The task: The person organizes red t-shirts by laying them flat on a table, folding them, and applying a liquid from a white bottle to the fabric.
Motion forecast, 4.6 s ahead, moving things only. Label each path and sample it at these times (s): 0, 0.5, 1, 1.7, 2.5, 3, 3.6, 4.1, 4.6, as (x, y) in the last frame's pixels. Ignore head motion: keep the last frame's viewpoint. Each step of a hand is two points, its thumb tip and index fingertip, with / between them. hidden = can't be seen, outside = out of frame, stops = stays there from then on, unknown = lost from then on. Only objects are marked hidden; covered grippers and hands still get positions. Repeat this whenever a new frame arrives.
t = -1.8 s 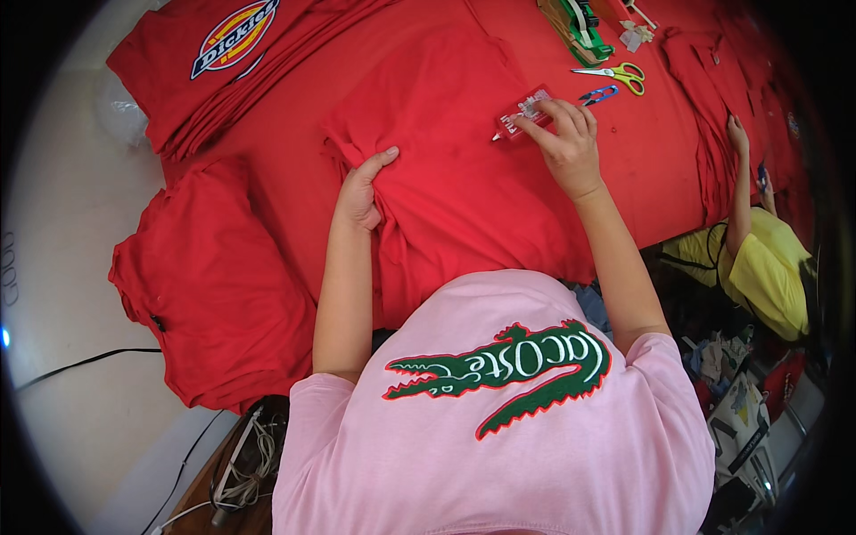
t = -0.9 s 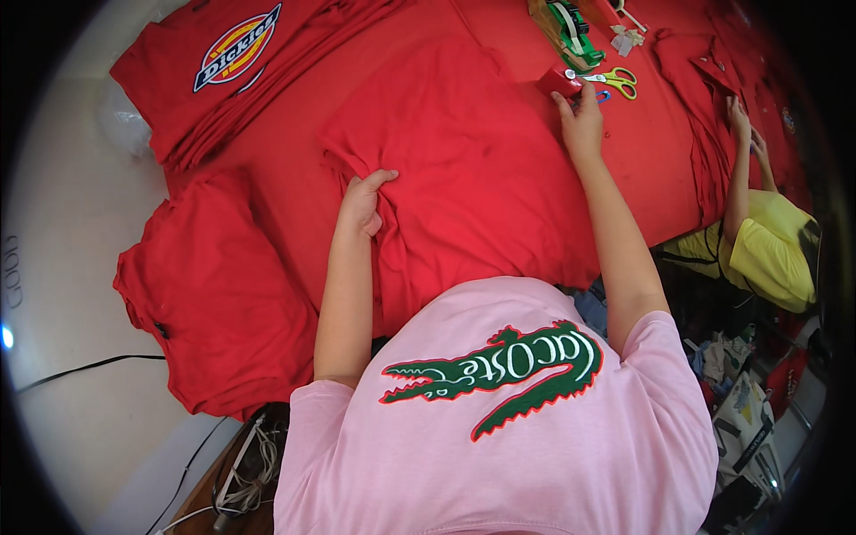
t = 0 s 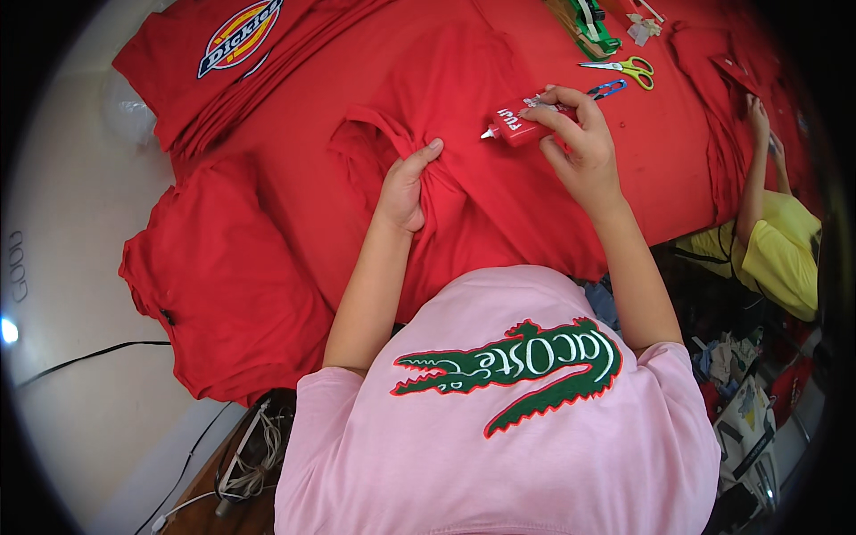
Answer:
small red bottle with white nozzle: (527, 120) (522, 122) (509, 116) (562, 73) stops
red sleeveless t-shirt: (468, 181) (465, 180) (467, 182) (481, 174) (526, 167) (590, 292) (639, 317) (624, 320) (632, 239)
left hand: (434, 142)/(452, 135) (432, 142)/(449, 134) (432, 143)/(445, 133) (427, 153)/(447, 142) (480, 167)/(502, 160) (582, 264)/(601, 263) (645, 286)/(655, 298) (653, 221)/(664, 240) (612, 150)/(632, 165)
right hand: (550, 134)/(533, 111) (540, 135)/(525, 122) (536, 124)/(523, 105) (580, 84)/(613, 65) (480, 224)/(514, 227) (562, 351)/(580, 352) (642, 350)/(649, 352) (664, 298)/(671, 310) (711, 197)/(691, 194)

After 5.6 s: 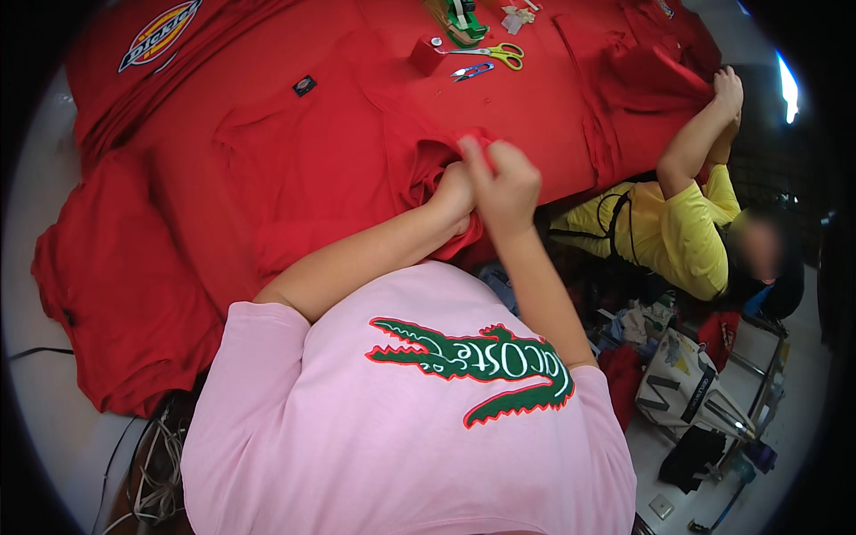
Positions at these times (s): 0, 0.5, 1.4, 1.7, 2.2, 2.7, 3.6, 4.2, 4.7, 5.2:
red sleeveless t-shirt: (441, 167) (451, 220) (459, 228) (455, 238) (477, 214) (430, 228) (430, 223) (437, 195) (438, 244) (426, 247)
left hand: (483, 150)/(498, 164) (446, 159)/(458, 174) (443, 171)/(447, 165) (442, 160)/(454, 185) (426, 164)/(438, 181) (423, 161)/(438, 178) (413, 161)/(430, 173) (391, 127)/(423, 136) (441, 153)/(451, 171) (423, 163)/(437, 177)
right hand: (477, 143)/(498, 163) (442, 148)/(458, 169) (482, 180)/(480, 180) (450, 173)/(471, 183) (411, 196)/(435, 205) (416, 189)/(438, 199) (409, 166)/(429, 174) (487, 125)/(470, 135) (417, 176)/(442, 187) (418, 175)/(438, 186)

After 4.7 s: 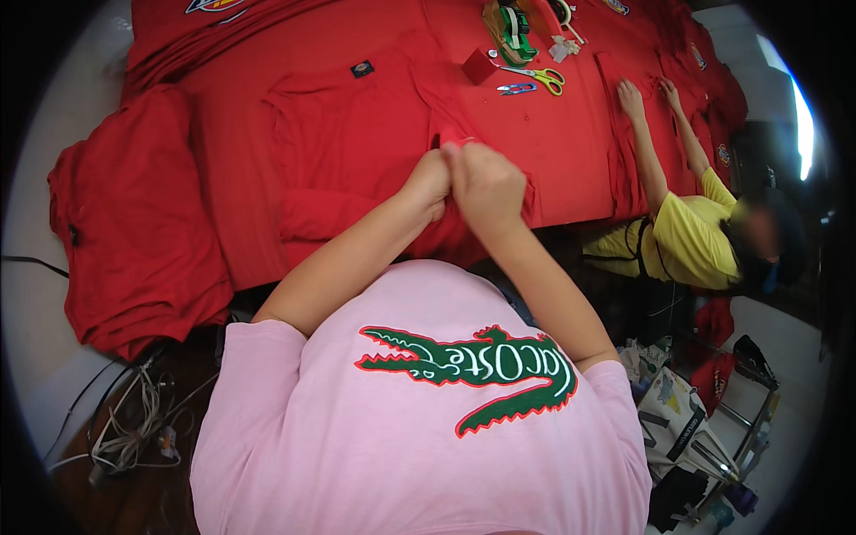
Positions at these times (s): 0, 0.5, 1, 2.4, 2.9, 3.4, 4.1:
red sleeveless t-shirt: (452, 225) (440, 229) (454, 192) (467, 175) (447, 161) (335, 90) (345, 167)
left hand: (467, 145)/(473, 163) (448, 153)/(460, 169) (453, 132)/(458, 142) (413, 89)/(457, 110) (382, 56)/(452, 73) unknown
right hand: (443, 155)/(464, 170) (443, 158)/(459, 172) (482, 128)/(493, 152) (545, 121)/(522, 125) (495, 176)/(482, 173) (740, 113)/(716, 40) (435, 154)/(435, 153)

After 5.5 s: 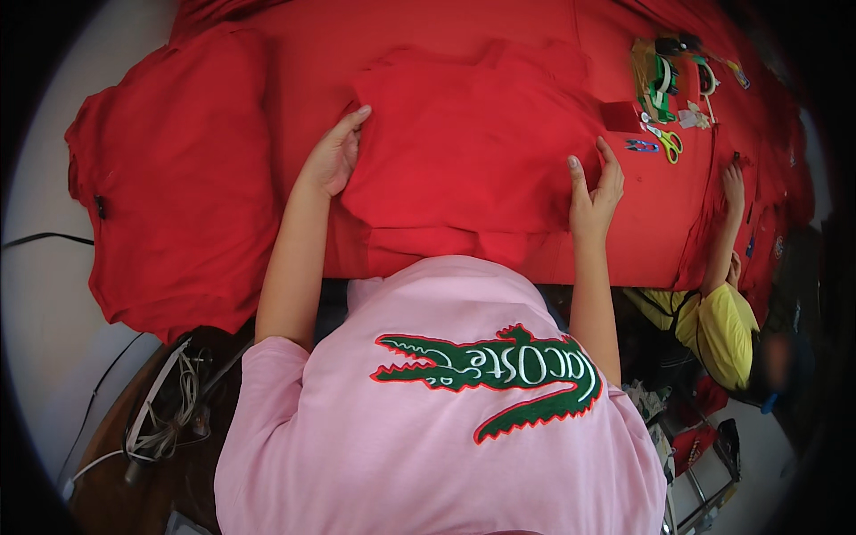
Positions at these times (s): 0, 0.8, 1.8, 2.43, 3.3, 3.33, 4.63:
red sleeveless t-shirt: (471, 150) (520, 138) (514, 133) (475, 148) (466, 139) stops
left hand: (363, 107)/(379, 109) (460, 95)/(480, 106) (458, 110)/(477, 116) (408, 74)/(444, 85) (436, 88)/(432, 71) (437, 82)/(433, 70) (323, 87)/(372, 95)
right hand: (572, 156)/(596, 138) (445, 103)/(469, 117) (419, 133)/(440, 144) (517, 55)/(531, 93) (495, 77)/(500, 83) (491, 76)/(499, 84) (604, 96)/(585, 107)

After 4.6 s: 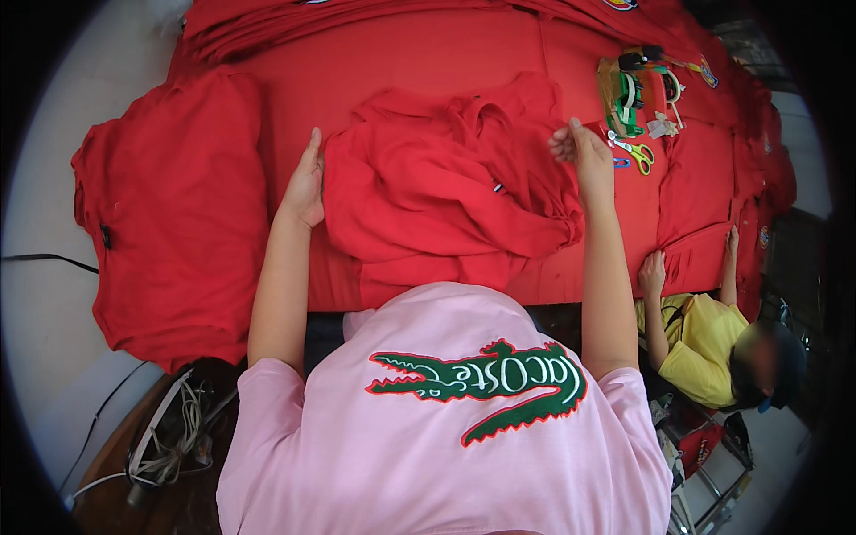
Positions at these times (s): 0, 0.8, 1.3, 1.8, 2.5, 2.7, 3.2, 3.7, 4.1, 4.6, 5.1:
red sleeveless t-shirt: (448, 181) (440, 181) (429, 177) (440, 212) (474, 211) (459, 161) (445, 188) (444, 193) (439, 193) (448, 188) (447, 192)
left hand: (315, 130)/(360, 136) (287, 172)/(311, 139) (315, 132)/(324, 122) (249, 231)/(288, 179) (108, 307)/(112, 137) (302, 84)/(313, 49) (333, 159)/(318, 133) (421, 196)/(384, 118) unknown
right hand: (572, 121)/(555, 134) (621, 200)/(628, 185) (542, 161)/(524, 186) (631, 242)/(609, 168) (693, 320)/(743, 235) (622, 148)/(641, 98) (577, 191)/(587, 170) (441, 172)/(427, 142) (474, 133)/(481, 101) (529, 255)/(525, 235) (552, 237)/(555, 235)

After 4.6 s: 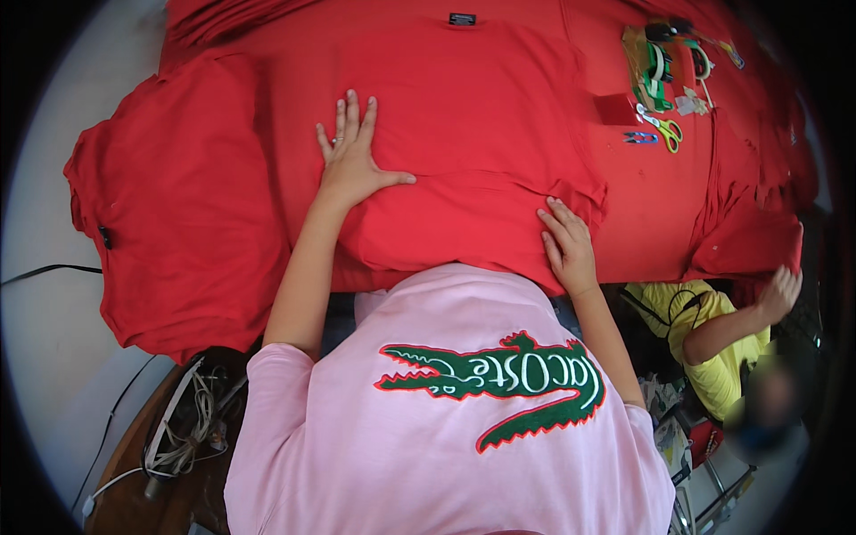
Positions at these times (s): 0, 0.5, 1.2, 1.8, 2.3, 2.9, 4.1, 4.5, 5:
left hand: (411, 182)/(369, 99) (334, 206)/(334, 202) (329, 200)/(322, 202) (423, 181)/(390, 100) (377, 216)/(320, 147) (518, 255)/(508, 206) (634, 241)/(649, 231) (701, 207)/(709, 193) (716, 252)/(719, 234)
right hand: (548, 234)/(544, 212) (573, 214)/(576, 212) (605, 223)/(611, 216) (489, 144)/(507, 99) (554, 221)/(580, 192) (572, 297)/(593, 277) (570, 378)/(569, 372) (702, 456)/(709, 445) outside

